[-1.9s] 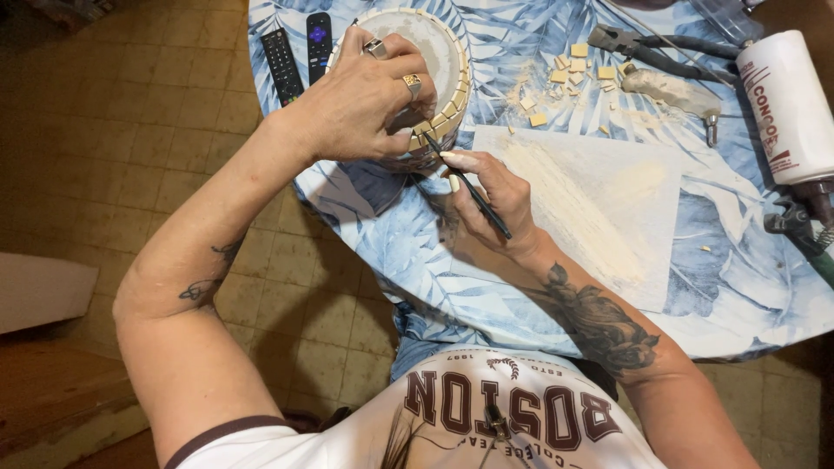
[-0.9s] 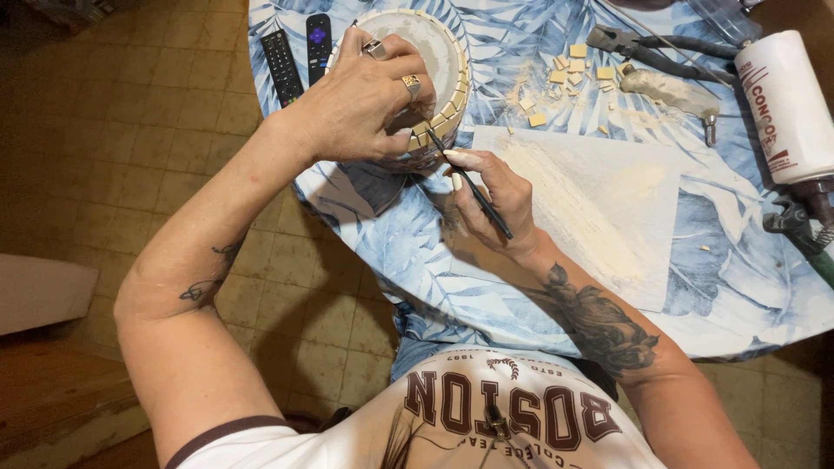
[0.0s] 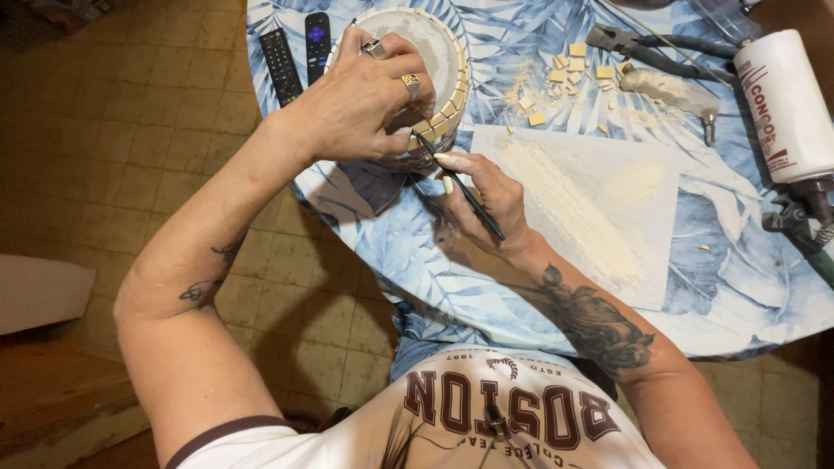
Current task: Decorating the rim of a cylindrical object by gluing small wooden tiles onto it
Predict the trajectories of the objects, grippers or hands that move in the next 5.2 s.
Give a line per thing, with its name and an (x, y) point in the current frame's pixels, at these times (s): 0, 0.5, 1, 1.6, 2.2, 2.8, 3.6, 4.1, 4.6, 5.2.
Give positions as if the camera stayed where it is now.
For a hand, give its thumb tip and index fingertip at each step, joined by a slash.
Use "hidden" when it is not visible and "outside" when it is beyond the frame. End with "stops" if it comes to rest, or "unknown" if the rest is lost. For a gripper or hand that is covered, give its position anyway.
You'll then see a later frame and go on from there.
black pen: (460, 186) (472, 184) (474, 190) (574, 182) (680, 208) (695, 213) (702, 212) stops
small wooden tile: (421, 128) (421, 128) (421, 128) (505, 183) (616, 185) (626, 183) (616, 164) (611, 148) (622, 149) (604, 143)
green-handled nippers: (803, 234) (803, 234) (803, 234) (803, 234) (803, 234) (803, 234) (831, 240) (804, 259) (659, 178) (653, 173)
left hand: (403, 136)/(403, 110) (403, 137)/(403, 112) (402, 137)/(404, 113) (486, 187)/(512, 155) (596, 197)/(607, 195) (630, 174)/(624, 190) (617, 154)/(591, 193) (608, 136)/(587, 187) (617, 136)/(601, 156) (594, 135)/(582, 157)
right hand: (452, 181)/(443, 159) (460, 177)/(454, 152) (463, 181)/(454, 159) (527, 182)/(549, 173) (634, 184)/(661, 186) (665, 196)/(674, 192) outside (802, 290)/(815, 243) (734, 201)/(714, 166) (715, 184)/(696, 161)

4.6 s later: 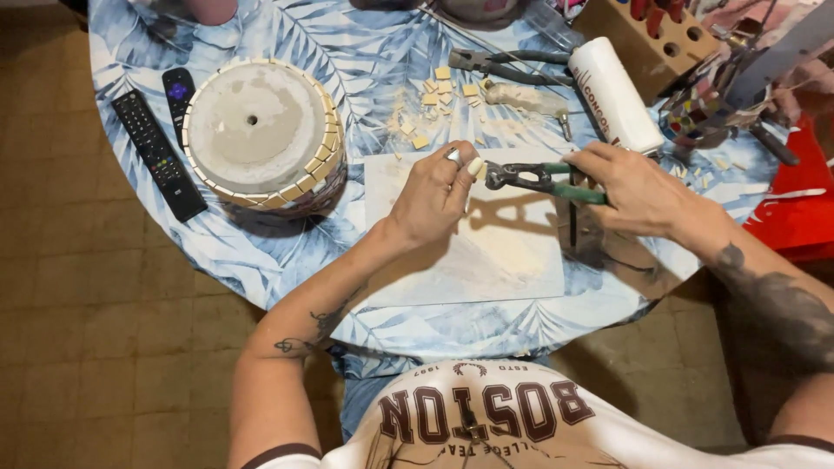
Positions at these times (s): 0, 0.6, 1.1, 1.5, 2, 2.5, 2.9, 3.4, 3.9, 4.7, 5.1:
small wooden tile: (482, 171) (467, 167) (462, 169) (460, 173) (460, 173) (460, 169) (463, 155) (463, 156) (462, 155) (463, 123) (457, 122)
green-handled nippers: (537, 179) (528, 174) (526, 175) (525, 176) (523, 176) (522, 172) (522, 157) (522, 159) (521, 157) (517, 122) (514, 119)
left hand: (471, 162)/(466, 180) (454, 163)/(451, 183) (452, 162)/(450, 183) (452, 167)/(446, 185) (450, 168)/(448, 184) (449, 165)/(448, 186) (453, 152)/(452, 169) (454, 152)/(447, 175) (453, 151)/(452, 165) (451, 123)/(457, 138) (449, 122)/(451, 134)
right hand: (587, 195)/(566, 167) (570, 183)/(552, 165) (565, 182)/(549, 170) (561, 184)/(545, 166) (565, 187)/(547, 169) (568, 187)/(571, 184) (555, 174)/(567, 172) (556, 174)/(564, 171) (557, 174)/(569, 169) (551, 146)/(563, 131) (551, 136)/(562, 122)

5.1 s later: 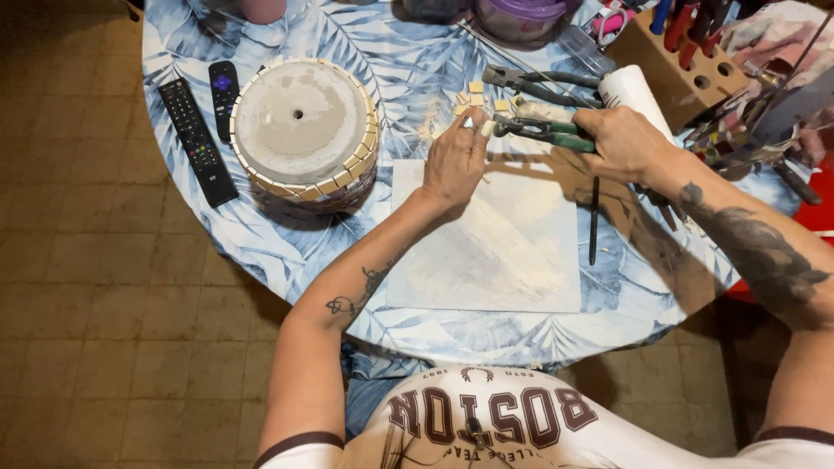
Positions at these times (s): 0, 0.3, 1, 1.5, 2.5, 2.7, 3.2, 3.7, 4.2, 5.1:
small wooden tile: (493, 128) (500, 143) (494, 178) (492, 180) (498, 210) (504, 265) (484, 284) (408, 276) (420, 201) (416, 296)
green-handled nippers: (543, 132) (553, 149) (541, 183) (539, 186) (697, 218) (683, 230) stops
sandpaper sheet: (483, 236) (483, 236) (483, 236) (483, 236) (483, 236) (483, 236) (483, 236) (477, 228) (530, 167) (480, 228)
left hand: (486, 127)/(485, 139) (494, 139)/(494, 157) (485, 175)/(485, 191) (484, 174)/(483, 191) (494, 207)/(502, 220) (495, 260)/(493, 279) (480, 279)/(478, 289) (400, 273)/(401, 290) (406, 206)/(414, 217) (414, 294)/(411, 307)
right hand: (579, 150)/(591, 139) (586, 173)/(586, 154) (568, 207)/(569, 186) (567, 207)/(571, 193) (672, 234)/(730, 230) (576, 210)/(585, 196) (510, 147)/(517, 140) (567, 248)/(579, 238) (630, 168)/(619, 156) (576, 186)/(568, 174)

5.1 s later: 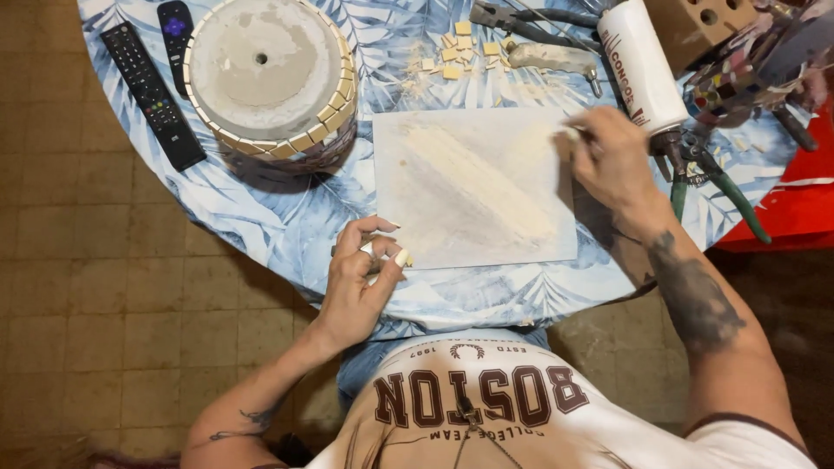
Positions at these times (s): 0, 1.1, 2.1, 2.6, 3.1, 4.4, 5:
small wooden tile: (408, 261) (440, 211) (498, 189) (490, 193) (482, 194) hidden hidden
left hand: (406, 259)/(402, 272) (435, 210)/(436, 217) (484, 209)/(490, 186) (480, 197)/(490, 177) (479, 199)/(481, 180) (467, 255)/(475, 222) (468, 255)/(474, 223)
right hand: (574, 139)/(566, 126) (554, 180)/(564, 158) (507, 181)/(496, 203) (498, 182)/(499, 209) (487, 184)/(492, 213) (531, 226)/(538, 230) (518, 224)/(528, 227)

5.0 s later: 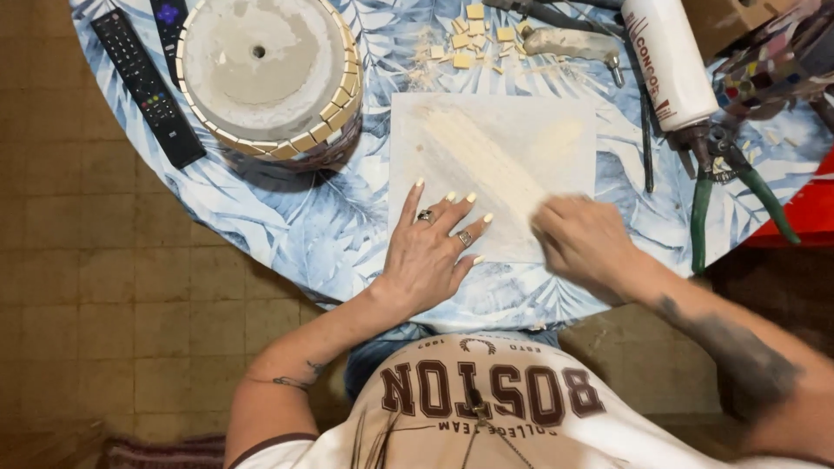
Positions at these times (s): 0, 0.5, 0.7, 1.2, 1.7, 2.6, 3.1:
left hand: (479, 257)/(486, 223) (478, 256)/(486, 221) (477, 255)/(485, 220) (478, 256)/(486, 221) (477, 256)/(485, 222) (521, 220)/(527, 171) (520, 215)/(524, 181)
right hand: (533, 225)/(543, 227) (442, 139)/(452, 144) (533, 222)/(543, 227) (447, 147)/(458, 149) (447, 147)/(457, 150) (535, 179)/(542, 212) (532, 178)/(535, 213)

